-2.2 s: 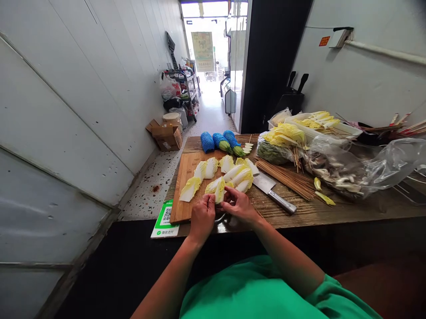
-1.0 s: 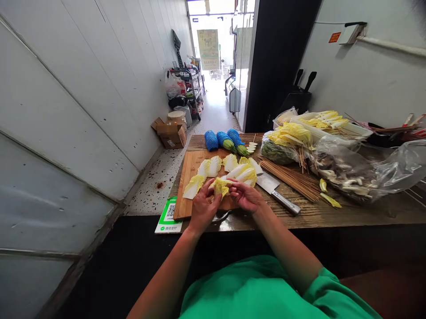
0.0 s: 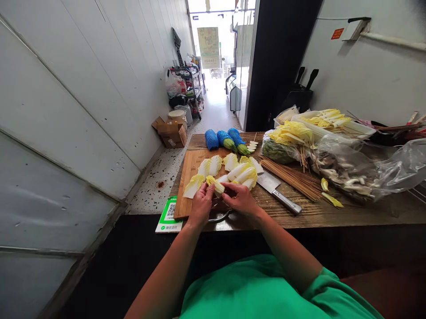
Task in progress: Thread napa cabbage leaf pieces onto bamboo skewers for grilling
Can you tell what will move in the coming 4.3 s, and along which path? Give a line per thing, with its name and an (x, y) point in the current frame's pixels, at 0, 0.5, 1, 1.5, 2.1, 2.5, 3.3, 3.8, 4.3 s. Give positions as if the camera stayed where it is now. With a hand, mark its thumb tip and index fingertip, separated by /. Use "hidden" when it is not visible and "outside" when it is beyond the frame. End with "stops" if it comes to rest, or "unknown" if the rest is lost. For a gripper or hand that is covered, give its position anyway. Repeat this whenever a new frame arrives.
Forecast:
bamboo skewer loaded with cabbage leaves: (243, 175) (243, 175) (243, 175) (243, 175) (243, 175) (247, 175) (233, 193) (229, 196) (229, 196)
yellow napa cabbage heart: (216, 184) (228, 178) (224, 181) (222, 179) (218, 172) hidden hidden hidden hidden
left hand: (217, 183)/(218, 180) (210, 187)/(209, 176) (219, 188)/(222, 179) (220, 176)/(220, 174) (215, 175)/(216, 168) (242, 196)/(237, 195) (212, 185)/(213, 187) stops
right hand: (222, 195)/(219, 185) (235, 179)/(233, 182) (227, 185)/(223, 179) (227, 181)/(223, 175) (236, 182)/(236, 176) (253, 199)/(253, 198) (245, 218)/(238, 215) (243, 220)/(236, 217) (243, 221)/(236, 218)

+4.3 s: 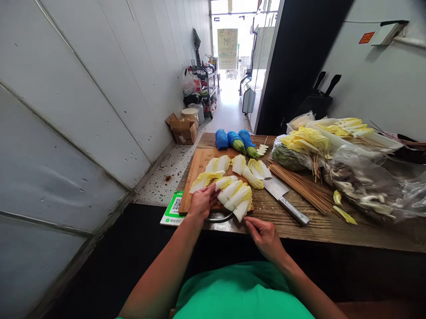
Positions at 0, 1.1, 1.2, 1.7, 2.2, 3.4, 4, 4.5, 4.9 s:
bamboo skewer loaded with cabbage leaves: (236, 197) (235, 196) (235, 196) (235, 195) (231, 190) (313, 134) (308, 136) stops
left hand: (217, 185)/(217, 184) (220, 185)/(220, 187) (220, 185)/(219, 188) (221, 186)/(219, 188) (220, 181)/(222, 178) (204, 183)/(203, 179) (212, 192)/(212, 186) (217, 193)/(215, 188) (213, 190)/(212, 189)
right hand: (247, 223)/(239, 220) (247, 222)/(239, 219) (247, 221)/(238, 219) (246, 218)/(238, 220) (242, 215)/(234, 215) (338, 144)/(333, 148) (303, 191)/(304, 193) (311, 187)/(310, 189) (313, 187)/(313, 190)

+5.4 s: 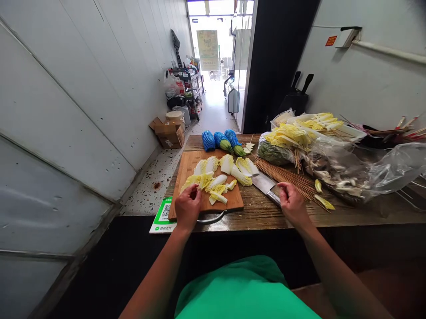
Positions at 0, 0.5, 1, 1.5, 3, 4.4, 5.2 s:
thin bamboo skewer: (270, 181) (248, 195) (256, 195) (253, 197) (231, 203) (208, 214) (202, 204)
broad napa cabbage leaf: hidden (213, 162) (213, 162) (218, 159) (198, 190) (199, 193) (197, 186)
left hand: (202, 188)/(201, 184) (200, 190)/(206, 187) (226, 182)/(224, 177) (223, 160)/(221, 150) (195, 196)/(186, 187) (190, 200)/(188, 197) (189, 195)/(189, 193)
right hand: (281, 189)/(276, 185) (256, 203)/(253, 193) (265, 201)/(260, 197) (264, 205)/(258, 197) (245, 214)/(238, 212) (230, 238)/(217, 224) (214, 220)/(207, 210)

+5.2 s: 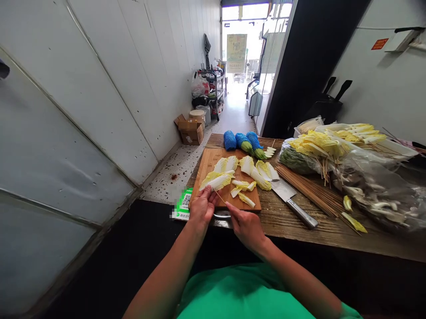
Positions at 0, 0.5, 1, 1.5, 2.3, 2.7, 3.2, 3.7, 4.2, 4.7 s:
thin bamboo skewer: (222, 198) (220, 196) (219, 195) (221, 197) (274, 210) (255, 212) (239, 209) stops
broad napa cabbage leaf: (218, 181) (219, 180) (221, 180) (227, 184) (282, 207) (263, 209) (250, 207) stops
left hand: (211, 188)/(210, 186) (211, 186)/(211, 185) (213, 187)/(213, 186) (213, 188)/(213, 186) (240, 196)/(235, 187) (233, 189)/(231, 187) (225, 189)/(225, 189) (228, 191)/(229, 190) stops
right hand: (232, 216)/(226, 205) (230, 213)/(224, 201) (228, 209)/(222, 199) (226, 208)/(222, 207) (278, 220)/(273, 227) (262, 222)/(259, 232) (246, 219)/(246, 228) (249, 221)/(249, 230) (248, 220)/(247, 229) (246, 219)/(244, 227)

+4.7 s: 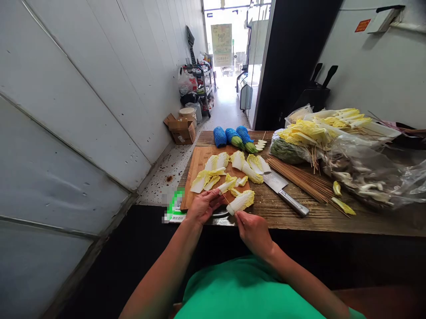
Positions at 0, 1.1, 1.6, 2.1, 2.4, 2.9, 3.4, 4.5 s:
thin bamboo skewer: (231, 206) (251, 196) (246, 200) (243, 199) (237, 206) (233, 209) stops
broad napa cabbage leaf: (241, 202) (261, 193) (256, 197) (251, 196) (246, 203) (243, 205) stops
small yellow cabbage leaf: (228, 185) (256, 185) (250, 188) (246, 189) (241, 195) (237, 198) stops
narrow cabbage leaf piece: (235, 192) (235, 192) (235, 192) (236, 185) (229, 190) (228, 183) stops
left hand: (220, 192)/(219, 191) (214, 190)/(216, 186) (221, 191)/(223, 188) (230, 195)/(229, 194) (224, 190)/(224, 194) (218, 187)/(224, 187) (218, 189)/(223, 187) (221, 190)/(227, 190)
right hand: (237, 215)/(237, 223) (257, 205)/(253, 210) (254, 208)/(251, 215) (249, 208)/(247, 215) (245, 215)/(243, 222) (242, 219)/(241, 226) stops

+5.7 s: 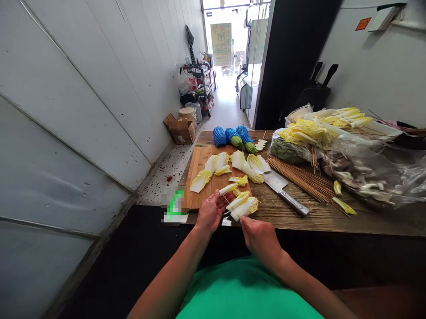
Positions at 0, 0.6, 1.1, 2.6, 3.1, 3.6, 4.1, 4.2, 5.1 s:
thin bamboo skewer: (234, 212) (235, 212) (234, 212) (232, 212) (232, 209) (233, 207) (280, 202) (277, 201) (228, 207)
broad napa cabbage leaf: (245, 208) (245, 209) (245, 208) (243, 208) (243, 204) (243, 202) (293, 202) (290, 201) (240, 203)
small yellow cabbage leaf: (238, 200) (239, 201) (238, 200) (236, 200) (236, 197) (237, 194) (287, 193) (285, 192) (232, 196)
narrow cabbage leaf piece: (229, 188) (229, 188) (229, 188) (229, 189) (230, 189) (233, 189) (284, 186) (281, 186) (227, 192)
long pale cabbage leaf: (253, 174) (253, 174) (253, 174) (253, 174) (253, 174) (253, 174) (253, 174) (253, 174) (220, 187)
left hand: (220, 191)/(226, 191) (219, 192)/(225, 191) (220, 192)/(227, 191) (220, 193)/(225, 191) (223, 194)/(228, 192) (226, 194)/(232, 192) (250, 171)/(255, 161) (249, 170)/(255, 164) (212, 193)/(216, 189)
right hand: (244, 222)/(242, 229) (244, 223)/(242, 230) (244, 222)/(242, 229) (241, 223)/(238, 228) (241, 219)/(239, 225) (243, 217)/(240, 222) (289, 216)/(281, 214) (287, 214)/(280, 214) (238, 216)/(237, 220)

